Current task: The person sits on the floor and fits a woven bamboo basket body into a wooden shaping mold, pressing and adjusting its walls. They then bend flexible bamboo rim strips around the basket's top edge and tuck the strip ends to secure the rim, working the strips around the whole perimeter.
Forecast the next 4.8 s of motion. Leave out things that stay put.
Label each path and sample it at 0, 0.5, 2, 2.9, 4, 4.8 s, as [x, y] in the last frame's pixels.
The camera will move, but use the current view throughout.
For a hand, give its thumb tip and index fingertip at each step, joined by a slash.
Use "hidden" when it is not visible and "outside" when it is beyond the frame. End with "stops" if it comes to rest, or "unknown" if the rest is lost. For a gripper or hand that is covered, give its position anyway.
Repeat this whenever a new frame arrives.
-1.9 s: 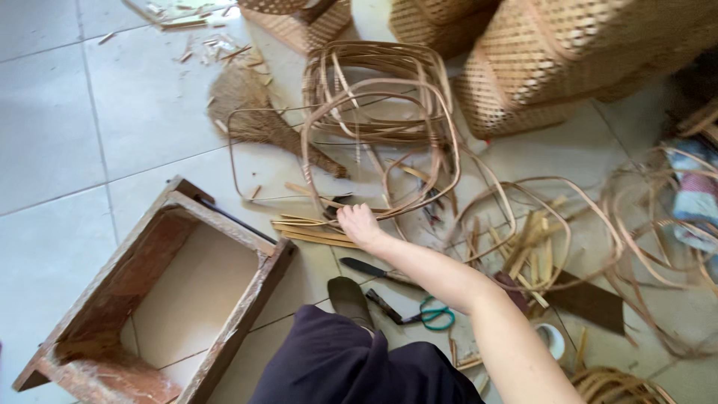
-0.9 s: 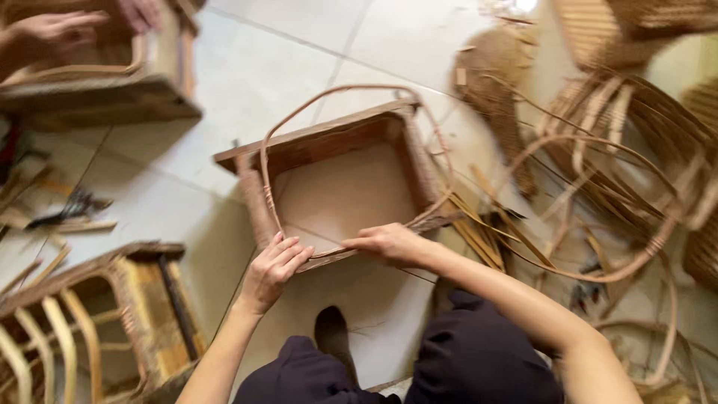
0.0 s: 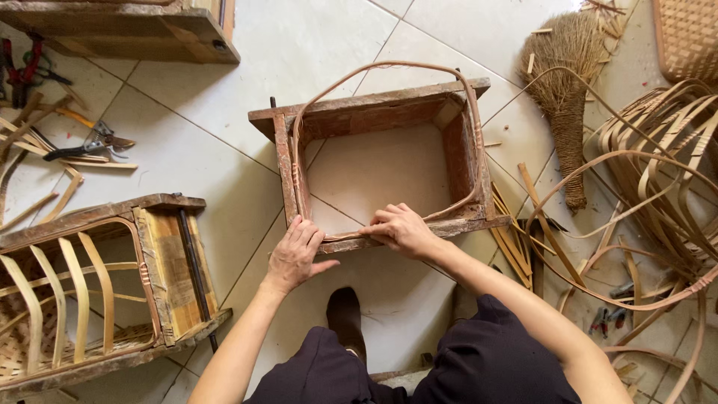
wooden shaping mold: [379, 166] [379, 166] [386, 222] [391, 212] [389, 211] [382, 220]
bamboo rim hoop: [387, 151] [385, 156] [394, 209] [391, 198] [395, 201] [392, 216]
left hand: [330, 261]/[321, 234] [331, 258]/[320, 237] [345, 302]/[332, 281] [344, 285]/[334, 272] [355, 293]/[341, 268] [349, 301]/[334, 284]
right hand: [377, 240]/[360, 233] [455, 190]/[483, 152] [486, 278]/[472, 262] [470, 259]/[459, 239] [474, 271]/[477, 259] [492, 294]/[472, 270]

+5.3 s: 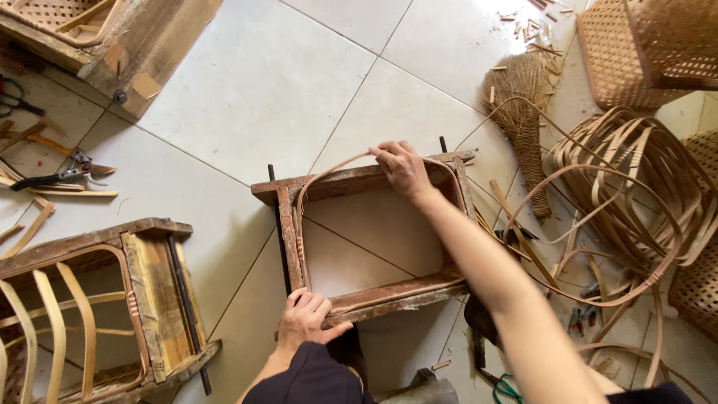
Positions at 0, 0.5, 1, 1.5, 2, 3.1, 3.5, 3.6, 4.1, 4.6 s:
wooden shaping mold: [374, 239] [377, 243] [384, 242] [376, 249] [372, 248] [384, 229] [380, 217] [383, 218] [381, 234] [375, 251]
bamboo rim hoop: [379, 232] [380, 240] [386, 238] [382, 243] [379, 246] [389, 226] [386, 218] [387, 220] [380, 232] [377, 251]
left hand: [348, 324]/[327, 309] [300, 205]/[295, 201] [306, 207]/[286, 205] [375, 192]/[374, 185] [385, 204]/[378, 195] [377, 166]/[375, 163] [375, 171]/[371, 163] [374, 174]/[369, 165] [371, 191]/[368, 161] [382, 196]/[365, 181]
right hand: [373, 157]/[363, 143] [385, 180]/[365, 170] [387, 200]/[374, 191] [385, 189]/[379, 173] [460, 193]/[465, 154] [511, 275]/[498, 244] [439, 254]/[431, 235] [437, 261]/[430, 247] [378, 295]/[375, 289] [380, 310]/[388, 301]

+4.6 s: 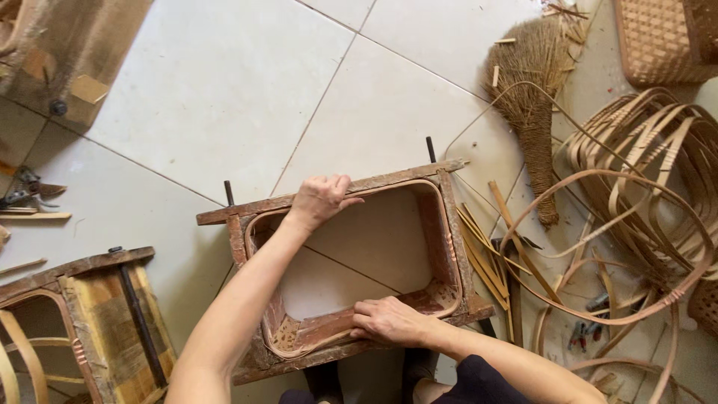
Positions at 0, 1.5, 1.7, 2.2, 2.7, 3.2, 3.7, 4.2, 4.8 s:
wooden shaping mold: [350, 269] [346, 270] [346, 270] [339, 225] [332, 243] [341, 244] stops
bamboo rim hoop: [353, 267] [347, 272] [347, 272] [348, 258] [330, 246] [330, 241] hidden hidden hidden
bamboo rim hoop: [606, 247] [606, 247] [606, 247] [606, 247] [606, 247] [654, 276] [586, 253] outside [334, 255]
left hand: [361, 203]/[341, 186] [220, 290]/[210, 269] [233, 306]/[232, 274] [216, 268]/[210, 251] [225, 285]/[217, 270] [205, 261]/[187, 243] [329, 277]/[327, 235] [295, 310]/[305, 298] [293, 306]/[286, 298]
right hand: [353, 338]/[363, 326] [445, 241]/[433, 230] [454, 231]/[452, 216] [481, 221]/[477, 206] [449, 223]/[453, 206] [512, 216]/[543, 204] [440, 286]/[434, 268] [451, 302]/[446, 269] [387, 299]/[379, 288]

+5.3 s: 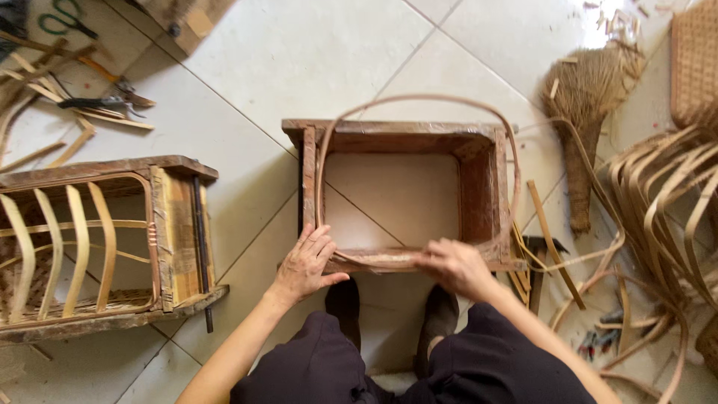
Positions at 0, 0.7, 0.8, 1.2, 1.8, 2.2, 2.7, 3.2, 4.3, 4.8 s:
wooden shaping mold: [404, 196] [404, 196] [404, 196] [404, 196] [404, 196] [396, 205] [393, 224] [395, 226] [395, 226] [387, 229]
bamboo rim hoop: [417, 182] [410, 182] [409, 186] [406, 189] [407, 202] [407, 206] [403, 228] [404, 221] [401, 224] [394, 228]
left hand: [345, 274]/[333, 245] [340, 281]/[332, 255] [342, 281]/[331, 256] [342, 281]/[330, 257] [345, 278]/[331, 255] [346, 273]/[335, 250] [344, 296]/[334, 276] [346, 303]/[334, 282] [320, 181]/[302, 169] [400, 185]/[392, 179]
right hand: [421, 267]/[414, 256] [468, 220]/[492, 193] [482, 223]/[513, 195] [488, 247]/[503, 215] [481, 273]/[481, 252] [480, 267]/[488, 260] [474, 282]/[463, 255] [400, 140]/[381, 120] [401, 182]/[381, 168] [491, 184]/[498, 143]

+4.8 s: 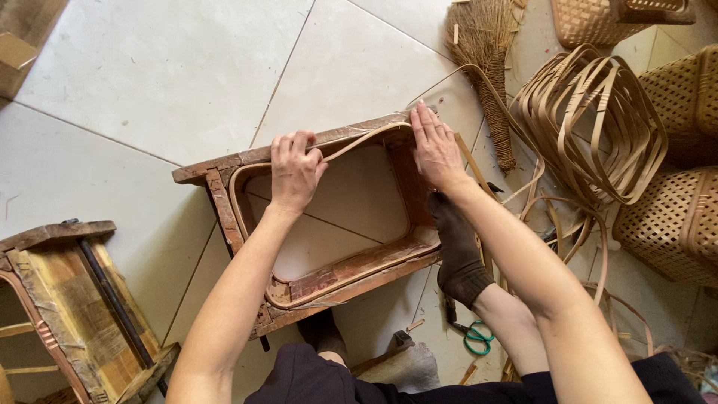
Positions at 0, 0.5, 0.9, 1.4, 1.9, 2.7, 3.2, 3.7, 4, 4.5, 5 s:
wooden shaping mold: [325, 219] [327, 219] [333, 219] [338, 213] [341, 206] stops
bamboo rim hoop: [333, 215] [335, 215] [338, 214] [340, 208] [340, 201] [342, 198] [346, 204] stops
woven bamboo basket body: hidden hidden hidden hidden hidden hidden outside outside hidden [296, 128] [358, 202]
left hand: [326, 166]/[316, 163] [323, 161]/[316, 149] [324, 156]/[316, 140] [325, 165]/[316, 129] [342, 156]/[316, 139] [345, 300]/[348, 263] outside outside outside [243, 284]/[259, 262] [337, 285]/[356, 268]
right hand: [415, 142]/[411, 99] [443, 152]/[435, 124] [494, 237]/[467, 220] [382, 273]/[372, 256] [340, 280]/[343, 271] [379, 282]/[360, 260] [353, 192]/[337, 186] [334, 188]/[322, 184] [364, 200]/[350, 194] [535, 136]/[538, 121] [356, 121]/[333, 76]

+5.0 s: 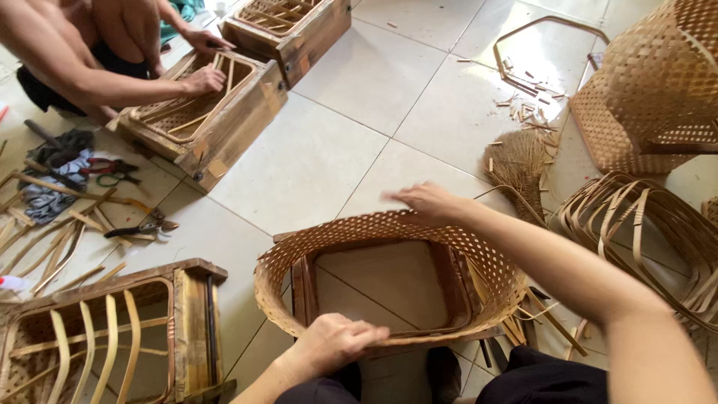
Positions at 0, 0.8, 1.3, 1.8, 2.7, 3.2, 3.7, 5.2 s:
woven bamboo basket body: [389, 278] [379, 279] [377, 279] [369, 243] [399, 274] [397, 292] [390, 294] [379, 292]
left hand: [365, 348]/[383, 334] [354, 256]/[362, 233] [352, 253]/[358, 241] [189, 234]/[157, 201] [303, 279]/[297, 254] [318, 285]/[313, 278] [331, 290]/[307, 303] [379, 294]/[380, 273]
right hand: [399, 224]/[385, 194] [384, 254]/[386, 254] [390, 265]/[383, 254] [380, 243]/[378, 241] [422, 265]/[396, 267] [399, 299]/[398, 299] [377, 296]/[379, 298] [453, 301]/[450, 288]

